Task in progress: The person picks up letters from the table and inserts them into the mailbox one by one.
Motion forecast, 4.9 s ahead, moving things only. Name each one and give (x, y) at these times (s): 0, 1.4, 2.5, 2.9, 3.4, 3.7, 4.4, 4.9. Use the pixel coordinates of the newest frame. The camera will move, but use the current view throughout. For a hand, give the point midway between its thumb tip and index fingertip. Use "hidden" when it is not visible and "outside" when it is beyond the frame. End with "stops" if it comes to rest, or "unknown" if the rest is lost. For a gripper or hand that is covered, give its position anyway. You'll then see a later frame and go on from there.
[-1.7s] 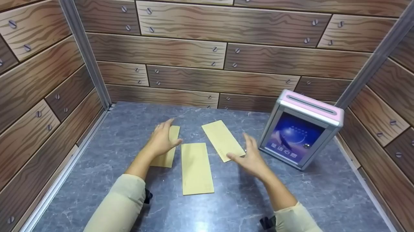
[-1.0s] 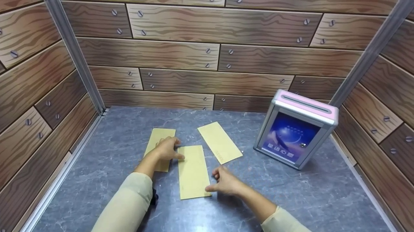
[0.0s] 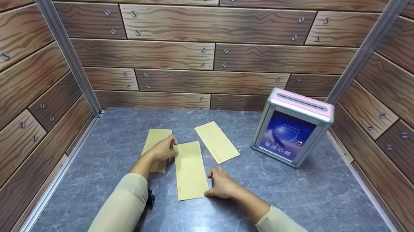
tan paper envelope: (191, 171) (200, 161) (230, 153) (237, 151) (250, 142) (260, 132) (285, 112) (306, 87)
left hand: (184, 152) (196, 135) (220, 131) (229, 134) (239, 132) (249, 123) (271, 102) (290, 77)
right hand: (213, 189) (221, 187) (250, 143) (259, 139) (274, 134) (285, 129) (312, 113) (336, 91)

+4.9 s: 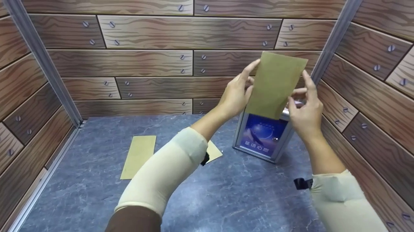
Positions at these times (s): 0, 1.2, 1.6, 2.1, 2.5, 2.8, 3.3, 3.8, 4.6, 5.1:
tan paper envelope: (274, 87) (277, 95) (277, 95) (276, 93) (274, 97) (273, 99) hidden hidden hidden hidden
tan paper envelope: (211, 151) (211, 151) (211, 151) (211, 151) (211, 151) (211, 151) (211, 151) (211, 151) (211, 151) (202, 130)
left hand: (260, 78) (265, 83) (263, 89) (263, 90) (265, 96) (266, 96) (242, 94) (203, 110) (189, 135) (188, 139)
right hand: (300, 89) (300, 92) (298, 97) (298, 93) (293, 101) (292, 105) (286, 101) (256, 108) (222, 143) (222, 154)

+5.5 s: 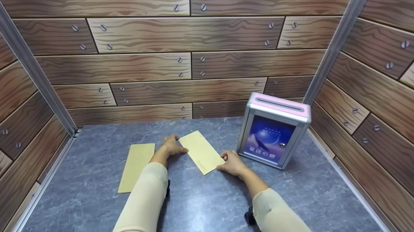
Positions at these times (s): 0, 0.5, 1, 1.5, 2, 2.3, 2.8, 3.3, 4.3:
tan paper envelope: (202, 152) (201, 153) (200, 154) (199, 154) (200, 156) (200, 156) (200, 156) (198, 157) (207, 174)
left hand: (190, 147) (190, 148) (190, 148) (191, 148) (190, 147) (188, 145) (188, 140) (189, 136) (197, 136)
right hand: (224, 166) (224, 166) (224, 166) (225, 163) (224, 162) (223, 163) (224, 162) (224, 166) (225, 177)

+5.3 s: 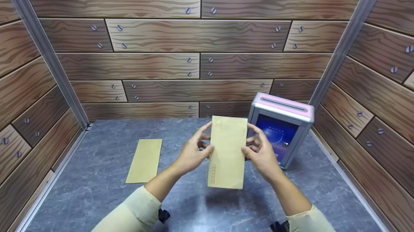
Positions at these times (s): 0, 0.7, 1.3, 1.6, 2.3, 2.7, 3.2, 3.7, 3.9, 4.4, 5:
tan paper envelope: (228, 153) (242, 141) (268, 121) (281, 108) (298, 84) (294, 89) (290, 96) (290, 96) (291, 95) (288, 99) (285, 103)
left hand: (219, 137) (232, 130) (254, 113) (264, 100) (280, 79) (279, 83) (276, 89) (276, 90) (279, 89) (279, 96) (275, 100)
right hand: (249, 139) (266, 134) (293, 119) (308, 110) (328, 91) (322, 93) (314, 101) (318, 93) (316, 96) (310, 103) (307, 110)

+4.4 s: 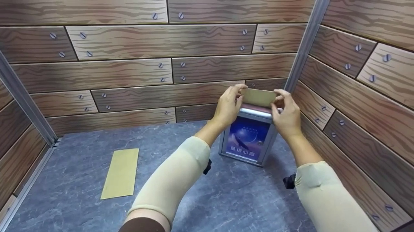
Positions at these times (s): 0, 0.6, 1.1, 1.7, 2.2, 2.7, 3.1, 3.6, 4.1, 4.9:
left hand: (250, 96) (247, 101) (238, 101) (205, 110) (175, 125) (145, 145) (131, 155) (129, 158) (131, 160) (131, 163)
right hand: (278, 101) (276, 108) (279, 105) (243, 115) (221, 133) (198, 149) (183, 161) (167, 172) (155, 182) (151, 184)

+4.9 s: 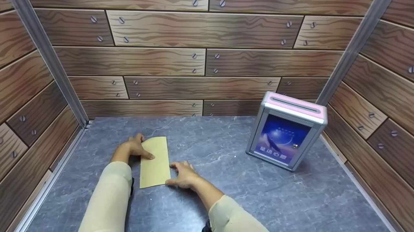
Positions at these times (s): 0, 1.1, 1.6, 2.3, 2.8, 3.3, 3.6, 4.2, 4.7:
tan paper envelope: (155, 162) (155, 160) (160, 156) (166, 152) (181, 150) (203, 160) (218, 164) (238, 162) (256, 152)
left hand: (157, 152) (150, 141) (154, 134) (162, 127) (172, 126) (192, 132) (204, 135) (226, 138) (239, 133)
right hand: (176, 176) (179, 177) (182, 181) (185, 177) (202, 177) (223, 167) (236, 151) (256, 143) (274, 137)

